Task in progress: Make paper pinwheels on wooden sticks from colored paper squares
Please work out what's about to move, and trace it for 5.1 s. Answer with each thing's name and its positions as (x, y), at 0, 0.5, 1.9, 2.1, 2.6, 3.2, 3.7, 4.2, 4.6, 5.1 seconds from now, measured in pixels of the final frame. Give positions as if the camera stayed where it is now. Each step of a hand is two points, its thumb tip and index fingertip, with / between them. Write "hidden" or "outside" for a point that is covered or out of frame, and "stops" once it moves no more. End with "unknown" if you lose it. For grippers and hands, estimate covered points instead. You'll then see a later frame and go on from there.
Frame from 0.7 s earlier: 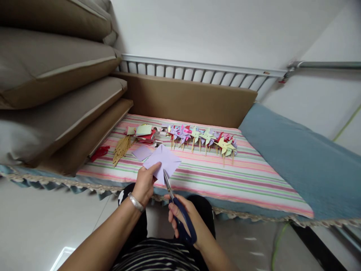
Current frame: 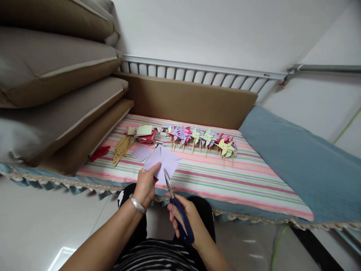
blue-handled scissors: (177, 206) (177, 207) (200, 199) (200, 197) (199, 193) (175, 139) (181, 140) (180, 140) (165, 147) (163, 150)
purple paper square: (162, 163) (161, 164) (145, 152) stops
pale green paper square: (164, 156) (164, 156) (164, 156) (167, 155) (168, 154) (158, 129) (169, 137) (165, 133) (151, 128) (151, 128)
right hand: (166, 202)/(165, 193) (166, 203)/(165, 193) (198, 196)/(190, 192) (198, 197)/(191, 192) (196, 193)/(190, 186) (173, 140)/(172, 135) (175, 140)/(178, 135) (174, 140)/(177, 136) (161, 145)/(159, 146) (158, 147)/(156, 149)

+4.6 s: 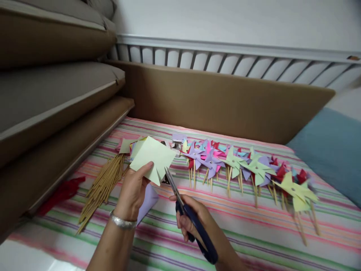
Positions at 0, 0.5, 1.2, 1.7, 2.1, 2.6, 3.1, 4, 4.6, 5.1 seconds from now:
blue-handled scissors: (186, 213) (180, 214) (180, 214) (180, 214) (228, 196) (235, 192) (217, 194) (187, 215) (187, 213) (185, 212)
pale green paper square: (153, 159) (154, 160) (156, 161) (154, 159) (185, 188) (211, 183) (188, 173) (162, 160) stops
left hand: (154, 162)/(152, 153) (154, 163)/(152, 154) (157, 163)/(156, 155) (155, 162)/(152, 153) (182, 187)/(184, 175) (192, 184)/(198, 180) (187, 178)/(185, 171) (162, 165)/(161, 160) (164, 165)/(163, 161) (164, 165)/(164, 161)
right hand: (176, 214)/(170, 199) (168, 214)/(164, 200) (167, 214)/(165, 198) (171, 219)/(168, 200) (212, 192)/(215, 176) (220, 187)/(226, 175) (206, 188)/(210, 175) (177, 213)/(170, 200) (173, 212)/(170, 198) (172, 213)/(170, 197)

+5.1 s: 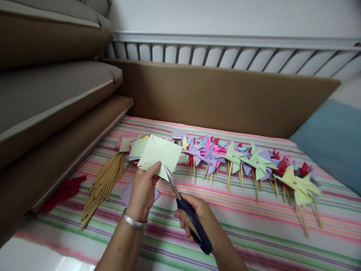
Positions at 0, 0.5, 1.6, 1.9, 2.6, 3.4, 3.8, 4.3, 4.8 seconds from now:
blue-handled scissors: (184, 207) (211, 202) (231, 186) (219, 185) (190, 206) (187, 205) (187, 204) (186, 207) (219, 188)
pale green paper square: (160, 157) (160, 158) (203, 175) (192, 174) (161, 158) (163, 158) (163, 157) (157, 157) (188, 188)
left hand: (162, 161)/(162, 157) (161, 161)/(160, 154) (202, 190)/(203, 180) (195, 180)/(189, 166) (163, 163)/(160, 154) (165, 163)/(161, 153) (165, 163)/(161, 153) (159, 161)/(154, 151) (186, 190)/(191, 182)
right hand: (171, 208)/(169, 192) (199, 206)/(194, 185) (216, 183)/(224, 170) (205, 183)/(212, 170) (179, 207)/(175, 196) (175, 208)/(172, 192) (175, 208)/(170, 192) (181, 212)/(175, 202) (206, 188)/(207, 172)

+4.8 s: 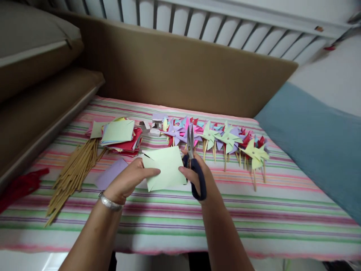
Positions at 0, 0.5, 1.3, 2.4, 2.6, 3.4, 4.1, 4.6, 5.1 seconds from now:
blue-handled scissors: (192, 163) (202, 162) (164, 183) (161, 182) (160, 182) (159, 184) (192, 178) (190, 179) (182, 175)
pale green paper square: (164, 168) (177, 153) (133, 137) (134, 138) (133, 138) (122, 138) (110, 186) (116, 187) (116, 187)
left hand: (162, 170)/(167, 161) (175, 165)/(176, 162) (137, 145)/(135, 139) (138, 145)/(137, 143) (138, 145)/(136, 141) (126, 143)/(124, 137) (113, 190)/(109, 188) (87, 193)/(84, 192) (118, 143)/(121, 130)
right hand: (180, 166)/(182, 151) (190, 160)/(197, 149) (150, 186)/(148, 174) (147, 185)/(147, 172) (147, 185)/(146, 171) (150, 191)/(148, 177) (188, 181)/(177, 168) (184, 181)/(175, 170) (175, 176)/(169, 167)

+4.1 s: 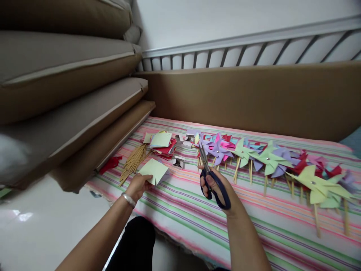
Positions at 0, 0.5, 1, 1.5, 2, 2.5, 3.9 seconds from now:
blue-handled scissors: (209, 175) (208, 177) (203, 175) (199, 175) (198, 174) (200, 173) (193, 187)
pale green paper square: (161, 139) (161, 139) (164, 139) (163, 139) (163, 138) (159, 125) (166, 150)
left hand: (154, 175)/(152, 174) (141, 171)/(139, 171) (160, 147)/(163, 138) (161, 147)/(164, 139) (159, 143)/(162, 139) (156, 129)/(158, 129) (165, 150)/(163, 148)
right hand: (204, 174)/(199, 167) (202, 174)/(198, 170) (196, 172)/(194, 167) (192, 172)/(190, 167) (191, 171)/(189, 167) (193, 170)/(191, 166) (186, 191)/(185, 186)

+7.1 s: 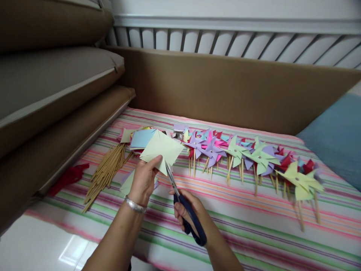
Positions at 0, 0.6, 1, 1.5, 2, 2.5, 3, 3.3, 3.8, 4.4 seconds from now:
blue-handled scissors: (181, 201) (183, 199) (184, 200) (183, 198) (203, 184) (212, 186) (201, 188) (176, 204) (179, 202) (179, 201)
pale green paper square: (162, 151) (165, 154) (166, 154) (165, 153) (173, 157) (188, 177) (162, 158) (159, 156) (161, 156) (164, 156)
left hand: (163, 156)/(160, 149) (167, 157)/(165, 152) (168, 157)/(165, 151) (166, 157)/(164, 151) (173, 161)/(172, 153) (185, 169)/(187, 169) (162, 156)/(160, 152) (159, 153)/(156, 150) (161, 154)/(157, 148) (163, 155)/(161, 151)
right hand: (173, 199)/(170, 192) (173, 199)/(172, 190) (171, 201)/(171, 189) (172, 202)/(171, 190) (192, 183)/(196, 170) (200, 186)/(201, 173) (190, 187)/(191, 173) (168, 204)/(163, 195) (169, 201)/(165, 195) (169, 199)/(166, 190)

